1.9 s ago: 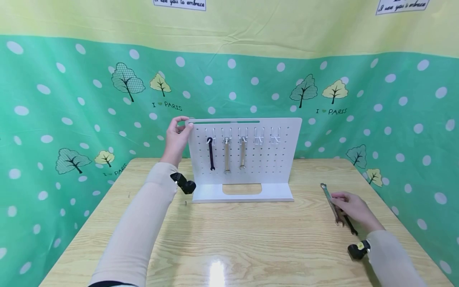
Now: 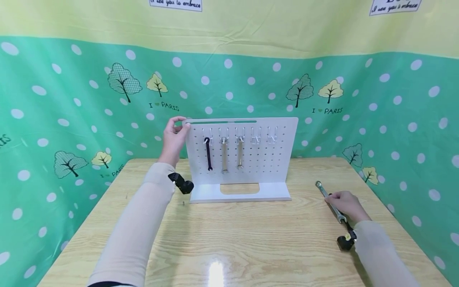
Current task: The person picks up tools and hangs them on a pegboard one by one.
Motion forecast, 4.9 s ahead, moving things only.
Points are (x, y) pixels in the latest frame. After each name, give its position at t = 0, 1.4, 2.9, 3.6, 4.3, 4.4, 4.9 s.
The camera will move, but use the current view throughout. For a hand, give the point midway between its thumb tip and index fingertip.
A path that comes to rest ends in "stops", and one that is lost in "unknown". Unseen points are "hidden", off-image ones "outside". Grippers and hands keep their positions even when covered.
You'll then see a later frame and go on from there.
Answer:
large silver wrench: (330, 202) (322, 195) (277, 177) (263, 166) (260, 166) (259, 165) (257, 160)
right hand: (328, 202) (320, 195) (275, 176) (261, 165) (258, 165) (258, 164) (256, 159)

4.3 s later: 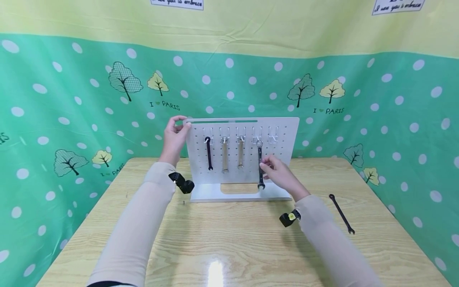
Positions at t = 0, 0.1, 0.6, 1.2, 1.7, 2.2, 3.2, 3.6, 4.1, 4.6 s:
large silver wrench: (260, 166) (259, 165) (258, 160) (256, 157) stops
right hand: (259, 164) (258, 164) (257, 159) (258, 161) (265, 166) (289, 180) (338, 207) (340, 210) (339, 213) (339, 214)

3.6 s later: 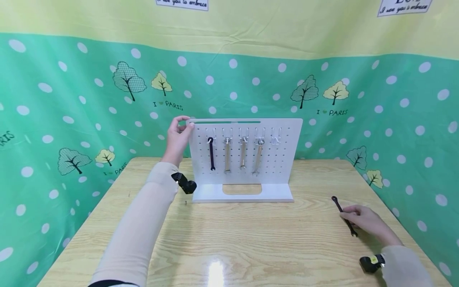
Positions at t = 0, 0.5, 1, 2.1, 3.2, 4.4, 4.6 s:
dark purple wrench: (345, 216) (344, 216) (344, 216) (342, 214) (305, 183) (282, 163) (281, 163)
right hand: (343, 212) (342, 215) (342, 216) (339, 212) (302, 181) (279, 160) (278, 161)

